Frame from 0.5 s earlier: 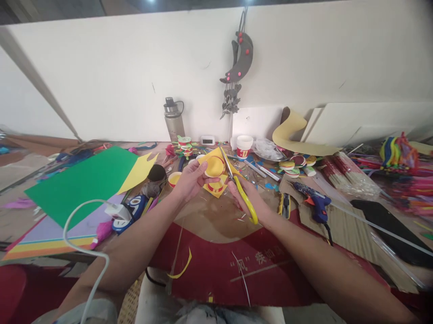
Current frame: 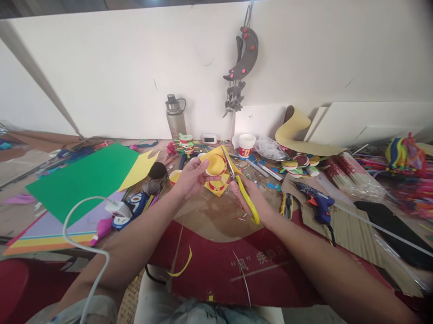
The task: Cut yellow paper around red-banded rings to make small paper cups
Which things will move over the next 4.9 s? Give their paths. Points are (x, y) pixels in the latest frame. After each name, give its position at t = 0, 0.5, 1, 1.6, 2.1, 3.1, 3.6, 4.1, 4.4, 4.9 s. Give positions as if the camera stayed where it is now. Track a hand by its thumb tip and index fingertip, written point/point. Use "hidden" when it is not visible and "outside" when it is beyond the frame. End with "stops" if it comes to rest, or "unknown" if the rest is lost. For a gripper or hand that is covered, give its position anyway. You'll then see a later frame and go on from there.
left hand: (212, 160)/(211, 162) (208, 155)/(211, 157) (209, 157)/(210, 159) (209, 157)/(211, 156) (213, 161)/(216, 158) (214, 161)/(215, 160) (213, 162)/(216, 161) (206, 153)/(212, 156) (209, 156)/(211, 157) (213, 161)/(214, 158)

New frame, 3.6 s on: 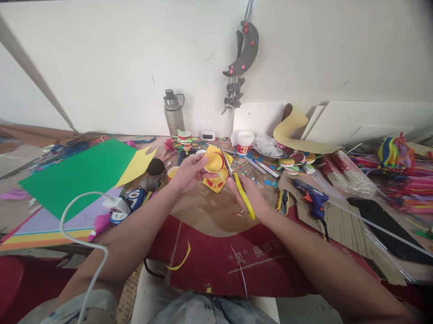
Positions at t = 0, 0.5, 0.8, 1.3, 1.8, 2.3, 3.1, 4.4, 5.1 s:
left hand: (212, 158)/(214, 157) (205, 149)/(210, 153) (208, 153)/(210, 154) (212, 157)/(213, 154) stops

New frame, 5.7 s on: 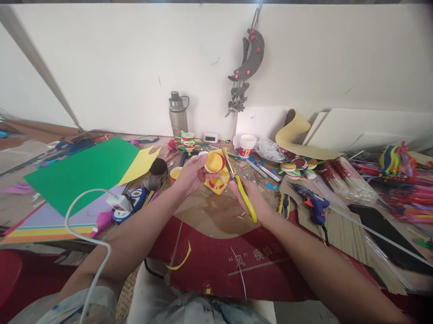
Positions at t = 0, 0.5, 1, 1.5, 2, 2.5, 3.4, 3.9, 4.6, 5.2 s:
yellow paper strip: (223, 159) (225, 165) (224, 164) (226, 163) (227, 165) (229, 169) (233, 168) (232, 167) (232, 169) (232, 170)
left hand: (210, 154)/(214, 157) (215, 157)/(216, 162) (211, 154)/(215, 158) (214, 157)/(216, 160) (215, 159)/(218, 160) (212, 155)/(216, 156) (217, 160)/(218, 161) (213, 156)/(216, 159) stops

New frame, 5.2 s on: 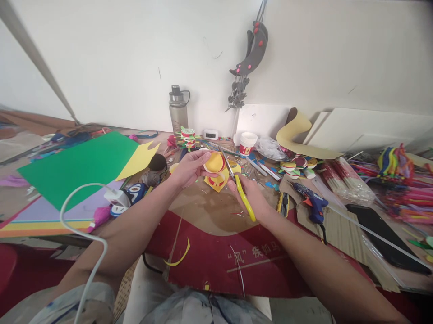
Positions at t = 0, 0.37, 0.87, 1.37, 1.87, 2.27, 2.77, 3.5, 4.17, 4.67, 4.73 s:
scissors with yellow and red handles: (237, 182) (236, 182) (236, 181) (236, 182) (241, 177) (245, 173) (239, 177) (237, 180) stops
yellow paper strip: (233, 167) (233, 168) (234, 168) (233, 170) (231, 187) stops
left hand: (214, 154)/(217, 156) (212, 152)/(214, 157) (215, 156)/(217, 158) (215, 154)/(216, 159) (206, 148)/(209, 151) (216, 158)/(217, 154) (214, 158)/(215, 156) (216, 160)/(217, 161) stops
right hand: (225, 180)/(232, 188) (225, 180)/(232, 189) (225, 181)/(233, 188) (224, 181)/(232, 190) (228, 176)/(235, 184) (228, 173)/(234, 170) (227, 180)/(230, 180) (225, 182)/(232, 185) (224, 183)/(231, 185) (224, 183)/(228, 175) (224, 183)/(228, 175)

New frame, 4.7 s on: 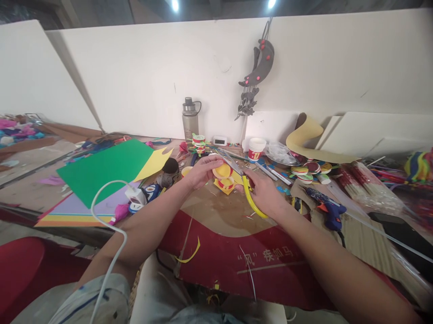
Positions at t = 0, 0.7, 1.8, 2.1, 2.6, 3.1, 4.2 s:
scissors with yellow and red handles: (245, 182) (255, 177) (256, 177) (256, 181) (251, 182) (235, 217) (226, 217)
small yellow cup with red band: (222, 169) (227, 166) (227, 160) (215, 151) (206, 147) (206, 144) (212, 145)
yellow paper sheet with two rings: (226, 184) (226, 184) (226, 184) (226, 184) (226, 184) (226, 184) (221, 171)
left hand: (228, 162)/(227, 164) (224, 158)/(226, 158) (222, 154)/(225, 149) (214, 151)/(213, 145) (198, 143)/(211, 145) (209, 148)/(205, 138) (216, 149)/(213, 146)
right hand: (235, 184)/(239, 177) (243, 174)/(244, 180) (243, 174)/(244, 176) (243, 175)/(242, 177) (237, 181)/(240, 183) (234, 229)/(226, 211) (220, 190)/(225, 174)

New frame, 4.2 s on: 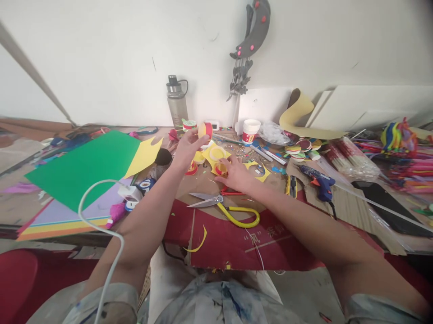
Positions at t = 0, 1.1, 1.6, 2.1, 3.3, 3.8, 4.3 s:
scissors with yellow and red handles: (228, 205) (228, 205) (228, 205) (228, 205) (226, 203) (227, 182) (255, 155)
small yellow cup with red band: (205, 131) hidden hidden hidden hidden (198, 159) hidden
yellow paper strip: (257, 170) (245, 152) (251, 172) (232, 221) (171, 252) stops
yellow paper sheet with two rings: (216, 158) (219, 144) (210, 140) (199, 135) (194, 135) (180, 127) (215, 137)
left hand: (209, 136)/(205, 132) (223, 143)/(220, 139) (212, 137)/(210, 135) (199, 132)/(197, 130) (195, 133)/(192, 128) (181, 129)/(179, 125) (218, 141)/(211, 135)
right hand: (216, 177)/(219, 161) (230, 158)/(236, 139) (240, 151)/(242, 154) (211, 192)/(214, 193) (230, 212)/(217, 193) (230, 186)/(219, 181) (236, 155)/(243, 149)

